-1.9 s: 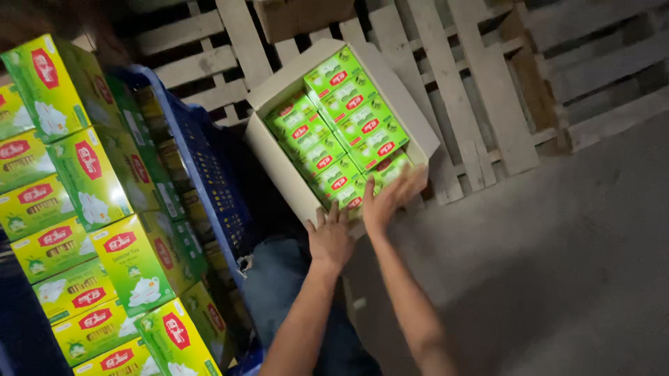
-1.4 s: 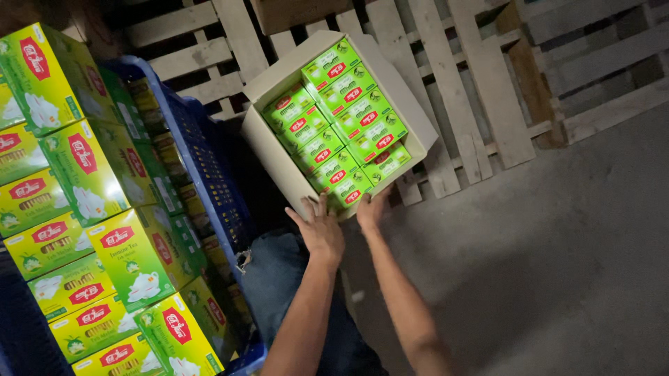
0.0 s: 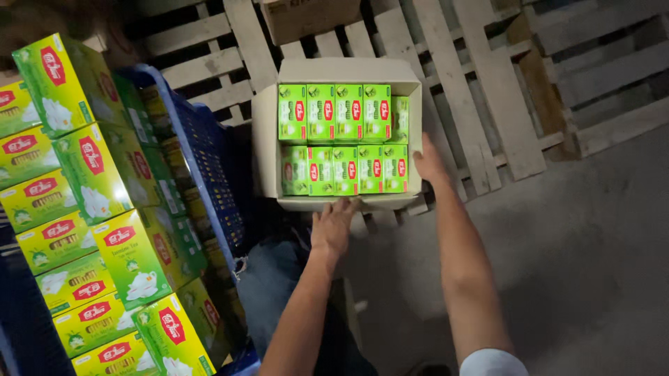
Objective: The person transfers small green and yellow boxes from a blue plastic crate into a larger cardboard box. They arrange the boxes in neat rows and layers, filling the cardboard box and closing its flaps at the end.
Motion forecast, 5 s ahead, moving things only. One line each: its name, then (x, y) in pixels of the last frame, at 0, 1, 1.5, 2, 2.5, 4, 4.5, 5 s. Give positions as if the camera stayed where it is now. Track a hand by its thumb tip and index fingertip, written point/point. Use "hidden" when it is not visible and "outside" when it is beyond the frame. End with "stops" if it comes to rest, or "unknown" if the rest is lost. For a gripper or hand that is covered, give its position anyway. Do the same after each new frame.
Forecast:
small green tea box: hidden hidden hidden hidden hidden (123, 281) (120, 285) (55, 315)
left hand: (344, 229)/(358, 201) (333, 226)/(332, 199) (337, 228)/(336, 200) (368, 372)/(362, 323) outside (116, 248)/(112, 239) (129, 267)/(109, 240) (101, 270)/(97, 264)
right hand: (414, 150)/(420, 131) (424, 171)/(419, 170) (425, 171)/(432, 163) (390, 166)/(414, 148) (286, 220)/(287, 207) (298, 205)/(292, 196) (298, 203)/(293, 196) (291, 210)/(289, 202)

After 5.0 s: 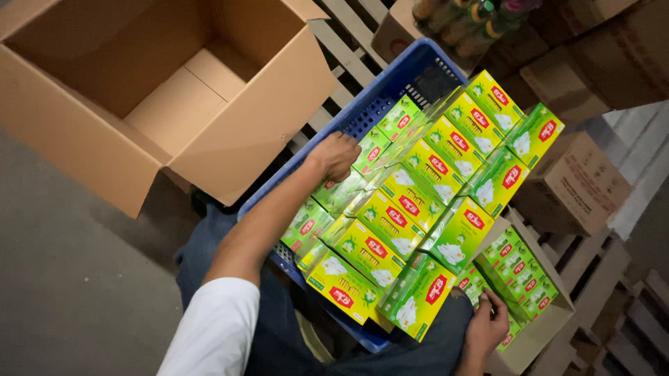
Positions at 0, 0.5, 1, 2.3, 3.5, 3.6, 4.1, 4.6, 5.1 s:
small green tea box: (323, 156) (341, 135) (436, 288) (518, 336) (554, 335) (545, 336) (516, 310) (533, 304) (545, 311)
left hand: (349, 164)/(349, 157) (324, 83)/(310, 86) (446, 245)/(439, 220) (469, 345)/(489, 322) (446, 338)/(478, 323) (446, 339)/(480, 323) (451, 338)/(483, 327) (449, 354)/(473, 323) (450, 331)/(487, 331)
right hand: (485, 298)/(486, 291) (502, 303)/(509, 297) (473, 319)/(491, 275) (521, 348)/(512, 353) (552, 345)/(548, 351) (544, 348)/(539, 354) (513, 329)/(503, 333) (494, 291)/(518, 303) (546, 315)/(523, 307)

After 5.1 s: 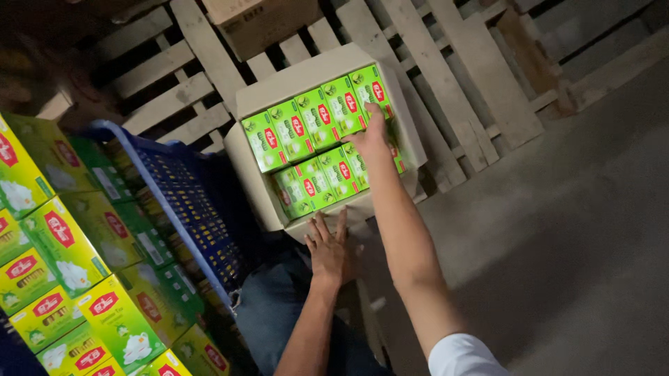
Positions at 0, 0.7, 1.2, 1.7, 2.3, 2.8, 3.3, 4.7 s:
small green tea box: hidden hidden outside outside (181, 349) (190, 341) (204, 323) outside
left hand: (339, 240)/(346, 206) (358, 249)/(341, 208) (361, 357)/(354, 311) outside (162, 323)/(166, 310) (176, 316)/(179, 305) (181, 290)/(180, 283) outside
right hand: (368, 102)/(365, 113) (363, 140)/(368, 136) (320, 196)/(314, 188) (237, 244)/(233, 239) (245, 234)/(239, 229) (244, 244)/(239, 238) (248, 243)/(245, 235) (264, 236)/(259, 229)

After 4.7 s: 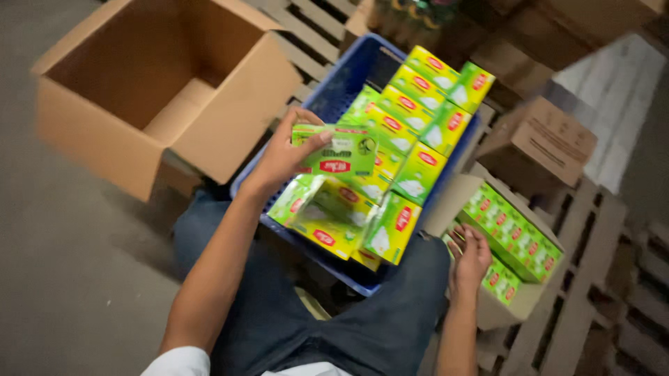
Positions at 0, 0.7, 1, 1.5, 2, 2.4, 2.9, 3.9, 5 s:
small green tea box: (334, 150) (485, 303) (501, 295) (516, 295) (519, 295) (520, 294) (535, 291) (529, 286) (521, 296)
left hand: (331, 137)/(319, 123) (515, 294)/(511, 256) (518, 265)/(508, 241) (488, 307)/(493, 280) (479, 317)/(491, 285) (469, 318)/(481, 291) (470, 322)/(472, 297) (466, 320)/(467, 297) (511, 331)/(521, 317)
right hand: (468, 233)/(465, 227) (492, 321)/(494, 297) (504, 310)/(493, 306) (523, 297)/(507, 300) (530, 301)/(519, 327) (532, 301)/(524, 308) (533, 284)/(556, 297) (514, 287)/(539, 287) (486, 282)/(497, 271)

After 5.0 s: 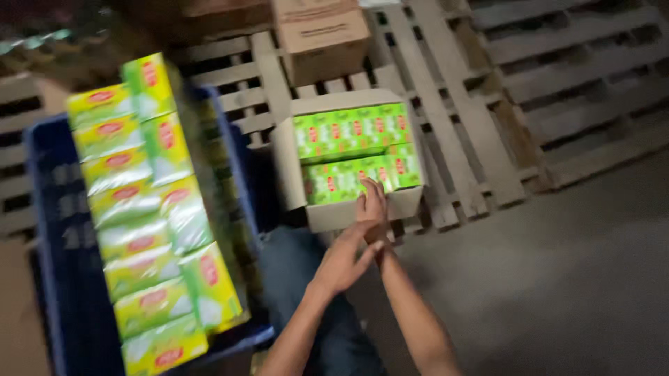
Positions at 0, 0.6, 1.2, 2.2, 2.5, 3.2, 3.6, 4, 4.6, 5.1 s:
small green tea box: hidden (148, 325) (148, 325) (140, 333) (143, 323) (34, 350) outside (111, 319) (359, 225) (388, 171)
left hand: (379, 245)/(381, 219) outside (176, 273)/(167, 265) (198, 291)/(160, 278) (179, 303)/(154, 288) (123, 306)/(72, 316) (68, 338)/outside (200, 288)/(155, 235) (350, 243)/(350, 200) (356, 233)/(337, 201)
right hand: (362, 196)/(361, 179) (304, 201)/(302, 189) (295, 195)/(291, 185) (306, 180)/(303, 170) (307, 180)/(305, 169) (304, 180)/(303, 174) (281, 205)/(276, 192) (293, 222)/(286, 201) (373, 219)/(391, 219) (399, 173)/(398, 186)

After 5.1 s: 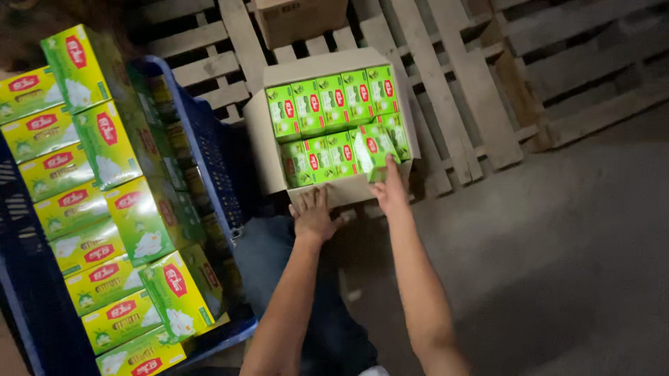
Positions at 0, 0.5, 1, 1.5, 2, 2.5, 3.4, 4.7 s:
left hand: (343, 220)/(322, 185) (348, 215)/(329, 180) (346, 221)/(332, 188) (332, 219)/(333, 189) (344, 222)/(333, 190) (334, 222)/(336, 191) (345, 224)/(336, 193) (101, 296)/(94, 278)
right hand: (387, 151)/(388, 164) (378, 140)/(384, 155) (381, 143)/(391, 151) (374, 153)/(387, 146) (359, 167)/(355, 150) (366, 162)/(374, 125) (351, 165)/(373, 141) (264, 203)/(261, 193)

